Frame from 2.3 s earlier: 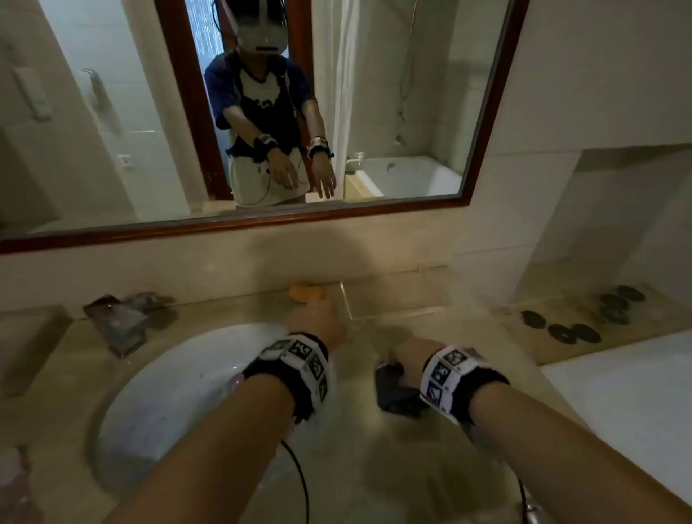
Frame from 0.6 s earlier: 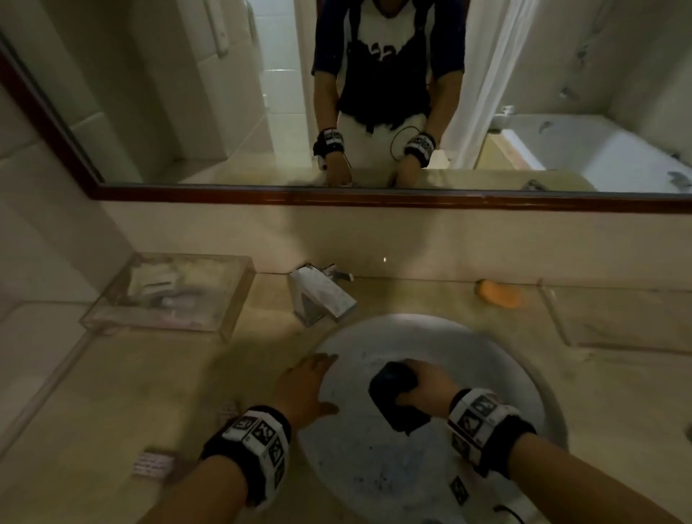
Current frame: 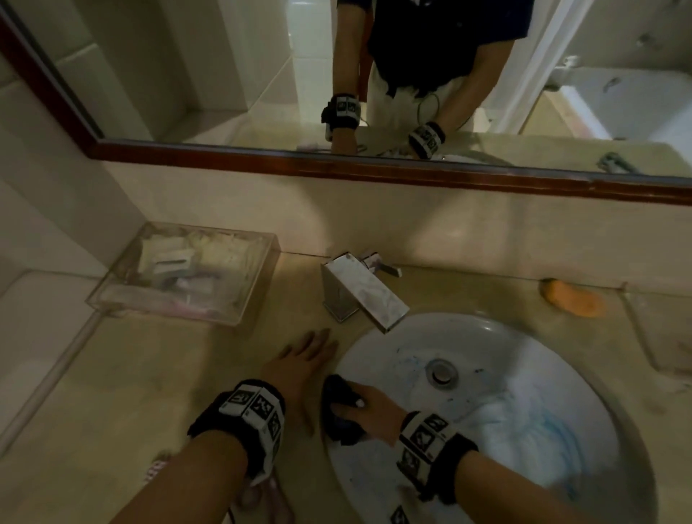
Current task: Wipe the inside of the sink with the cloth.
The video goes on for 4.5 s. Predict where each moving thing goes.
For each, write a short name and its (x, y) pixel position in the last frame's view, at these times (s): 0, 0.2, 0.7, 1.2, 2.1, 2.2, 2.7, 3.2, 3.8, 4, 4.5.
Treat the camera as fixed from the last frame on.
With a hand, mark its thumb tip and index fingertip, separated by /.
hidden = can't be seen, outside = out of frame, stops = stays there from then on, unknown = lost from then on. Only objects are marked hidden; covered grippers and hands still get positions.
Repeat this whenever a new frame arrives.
dark cloth: (339, 409) (341, 409) (337, 413) (343, 386) (380, 358) (384, 354) (362, 427) (367, 489) (363, 483) (395, 490) (358, 442)
right hand: (328, 404)/(332, 398) (336, 403)/(343, 399) (333, 408)/(332, 411) (347, 377)/(347, 378) (387, 352)/(396, 345) (389, 346)/(398, 340) (363, 425)/(357, 412) (378, 484)/(362, 479) (374, 478)/(351, 466) (395, 488)/(376, 478) (365, 434)/(355, 416)

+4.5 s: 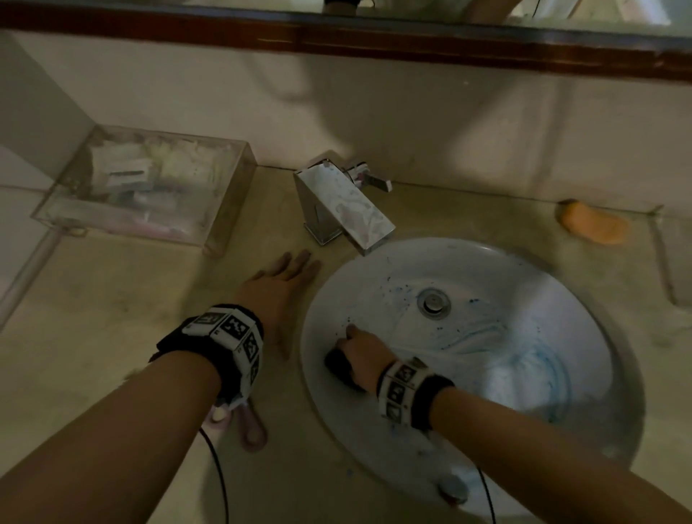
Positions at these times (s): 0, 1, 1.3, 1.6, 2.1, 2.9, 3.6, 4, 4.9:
dark cloth: (339, 366) (323, 367) (344, 315) (326, 339) (378, 322) (379, 277) (414, 263) (381, 336) (383, 271)
left hand: (294, 355)/(316, 258) (289, 355)/(316, 256) (290, 356)/(315, 254) (291, 354)/(316, 256) (338, 342)/(335, 263) (376, 277)/(371, 292) (406, 267)/(403, 256) (379, 321)/(369, 322) (383, 322)/(390, 304)
right hand: (346, 360)/(338, 342) (318, 356)/(320, 345) (347, 301)/(351, 292) (330, 326)/(330, 316) (377, 322)/(372, 301) (568, 323)/(545, 266) (581, 338)/(568, 276) (577, 336)/(562, 282) (570, 338)/(555, 286)

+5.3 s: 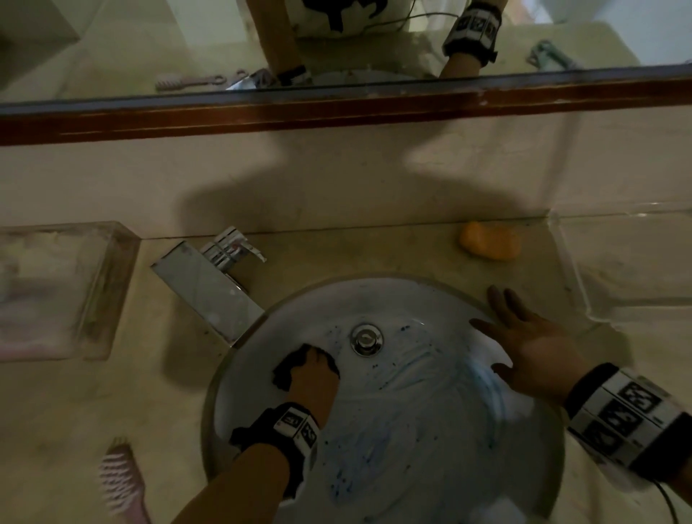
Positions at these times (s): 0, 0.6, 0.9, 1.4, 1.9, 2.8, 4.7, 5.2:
dark cloth: (297, 365) (286, 336) (267, 383) (246, 399) (339, 430) hidden (336, 435) (402, 332)
left hand: (319, 378)/(321, 354) (312, 350)/(311, 337) (304, 390)/(296, 397) (294, 400)/(289, 395) (337, 400)/(328, 398) (319, 396)/(310, 408) (327, 429)/(324, 419) unknown
right hand: (485, 369)/(465, 315) (485, 368)/(468, 314) (483, 358)/(468, 306) (485, 359)/(468, 310) (482, 359)/(467, 310) (481, 360)/(466, 314) (343, 441)/(339, 409) (396, 329)/(409, 339)

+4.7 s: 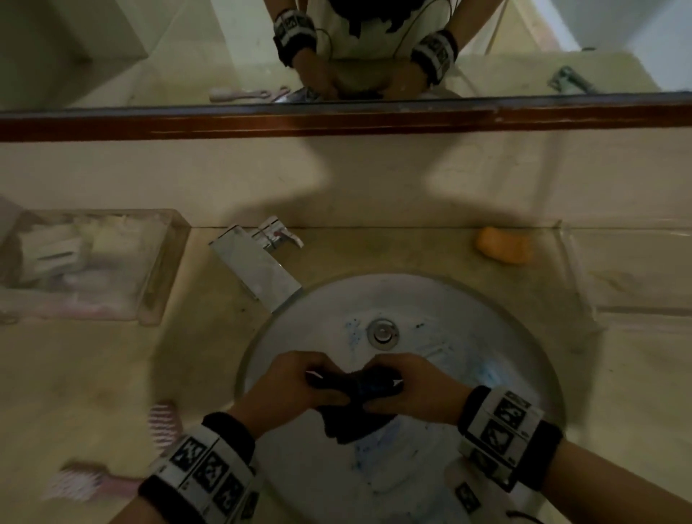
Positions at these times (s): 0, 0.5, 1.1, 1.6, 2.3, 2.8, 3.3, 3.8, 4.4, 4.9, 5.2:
dark cloth: (355, 402) (417, 326) (346, 295) (409, 305) (395, 310) (354, 319) (358, 315) (347, 384) (317, 392) (348, 360) (355, 371)
right hand: (361, 407)/(358, 382) (412, 322)/(424, 334) (339, 289)/(353, 282) (410, 302)/(432, 306) (391, 320)/(401, 316) (351, 321)/(357, 315) (362, 311)/(361, 306) (345, 377)/(345, 374) (317, 387)/(326, 388) (354, 366)/(346, 342) (359, 369)/(356, 360)

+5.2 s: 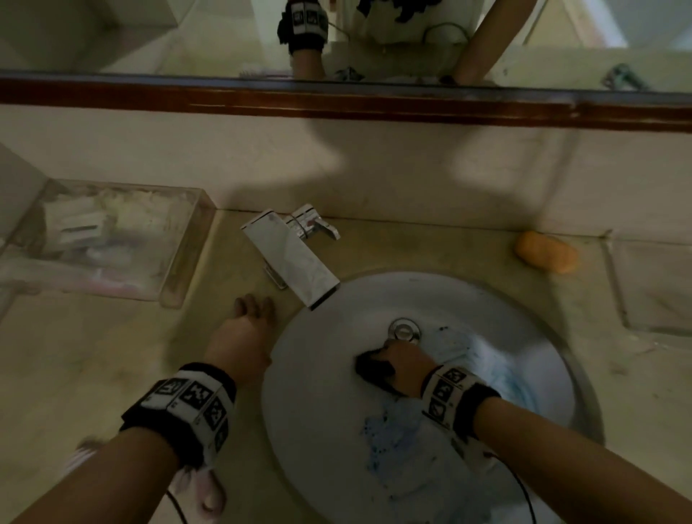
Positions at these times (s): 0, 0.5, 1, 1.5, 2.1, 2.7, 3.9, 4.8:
dark cloth: (375, 370) (301, 416) (371, 372) (377, 483) (379, 483) (356, 480) (370, 349) (394, 312)
left hand: (270, 357)/(270, 294) (260, 415)/(268, 309) (265, 410)/(271, 308) (255, 410)/(274, 311) (255, 411)/(273, 309) (260, 410)/(274, 308) (266, 404)/(267, 300) (274, 401)/(262, 301)
right hand: (381, 369)/(376, 358) (317, 417)/(316, 403) (362, 363)/(373, 371) (372, 475)/(374, 462) (382, 468)/(378, 459) (351, 458)/(350, 450) (377, 338)/(385, 330) (395, 313)/(409, 312)

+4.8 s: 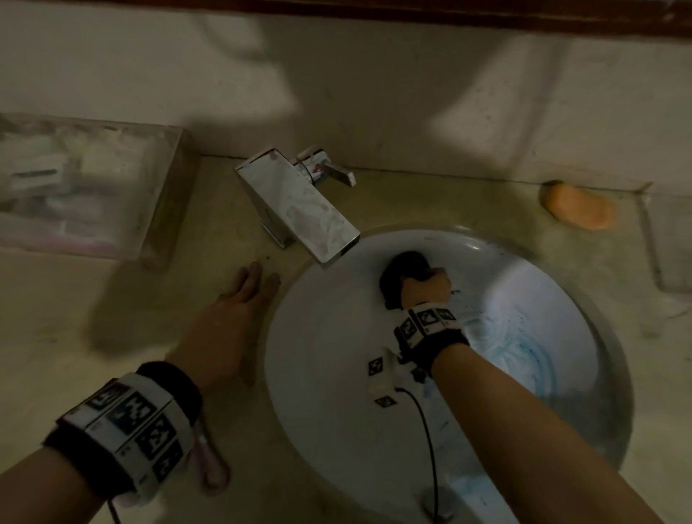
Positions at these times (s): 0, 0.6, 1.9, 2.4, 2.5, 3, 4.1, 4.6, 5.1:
dark cloth: (403, 276) (314, 367) (443, 325) (470, 254) (476, 255) (550, 298) (451, 275) (457, 279) (467, 324)
left hand: (278, 370)/(262, 261) (275, 366)/(264, 263) (430, 322)/(422, 325) (470, 246)/(456, 254) (476, 245)/(464, 252) (552, 301)/(536, 304) (448, 273)/(434, 280) (457, 282)/(449, 286) (474, 321)/(459, 324)
right hand: (405, 276)/(419, 276) (310, 374)/(315, 366) (564, 369)/(544, 309) (635, 393)/(605, 305) (634, 392)/(604, 305) (637, 386)/(609, 302) (636, 385)/(611, 301) (637, 385)/(606, 303) (635, 385)/(600, 305)

